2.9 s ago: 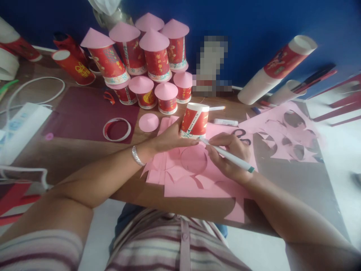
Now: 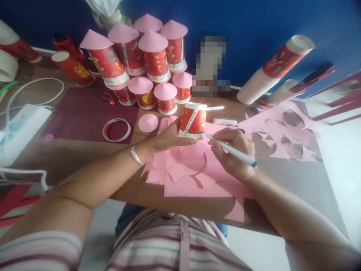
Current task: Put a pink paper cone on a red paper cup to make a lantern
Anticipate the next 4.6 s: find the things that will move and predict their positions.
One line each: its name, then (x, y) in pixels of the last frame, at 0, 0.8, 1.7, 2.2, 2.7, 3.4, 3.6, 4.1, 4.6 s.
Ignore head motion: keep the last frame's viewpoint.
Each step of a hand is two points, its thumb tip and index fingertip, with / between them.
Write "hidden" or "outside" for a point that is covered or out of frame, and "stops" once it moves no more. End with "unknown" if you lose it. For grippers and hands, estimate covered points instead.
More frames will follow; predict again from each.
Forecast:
white marker with green end: (231, 151) (230, 152) (229, 152) (229, 153) (229, 153) (227, 154) stops
right hand: (211, 139)/(215, 140) (210, 140)/(213, 142) (210, 141)/(213, 144) (209, 142)/(212, 144) (209, 142)/(212, 143) (207, 144)/(210, 147) stops

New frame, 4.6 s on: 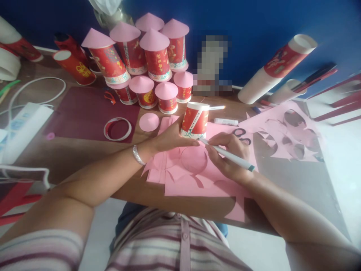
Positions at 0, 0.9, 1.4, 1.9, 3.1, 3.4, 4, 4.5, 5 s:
white marker with green end: (227, 154) (231, 155) (230, 152) (230, 152) (227, 142) (230, 143) (223, 142) (214, 149) (229, 151)
left hand: (204, 146)/(200, 121) (203, 142)/(201, 120) (202, 141)/(202, 117) (202, 140)/(200, 118) (198, 141)/(201, 121) (198, 139)/(201, 115) (200, 141)/(204, 116) (205, 145)/(204, 123) (203, 136)/(204, 121)
right hand: (208, 144)/(210, 147) (210, 145)/(213, 146) (210, 144)/(212, 144) (211, 141)/(213, 143) (217, 134)/(214, 129) (218, 132)/(214, 129) (215, 133)/(211, 137) (208, 140)/(204, 142) (216, 137)/(210, 131)

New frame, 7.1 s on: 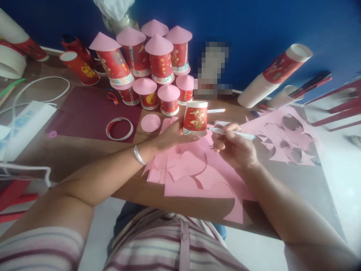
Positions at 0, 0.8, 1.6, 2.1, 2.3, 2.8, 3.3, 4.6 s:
white marker with green end: (232, 134) (224, 158) (227, 157) (226, 158) stops
right hand: (228, 133)/(226, 135) (211, 148)/(211, 152) (212, 147)/(213, 150) (212, 147)/(211, 150) (212, 147)/(213, 149) (211, 146)/(212, 150) (212, 146)/(213, 148) (210, 147)/(210, 150)

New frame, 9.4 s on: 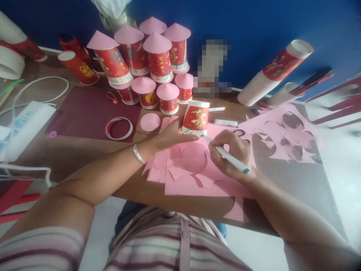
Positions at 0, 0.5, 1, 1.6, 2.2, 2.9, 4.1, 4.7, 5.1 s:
left hand: (202, 139)/(201, 119) (203, 139)/(201, 120) (204, 140)/(201, 118) (205, 142)/(204, 120) (204, 143)/(201, 122) (204, 145)/(201, 120) (205, 147)/(201, 124) (203, 141)/(201, 118) (203, 143)/(201, 119)

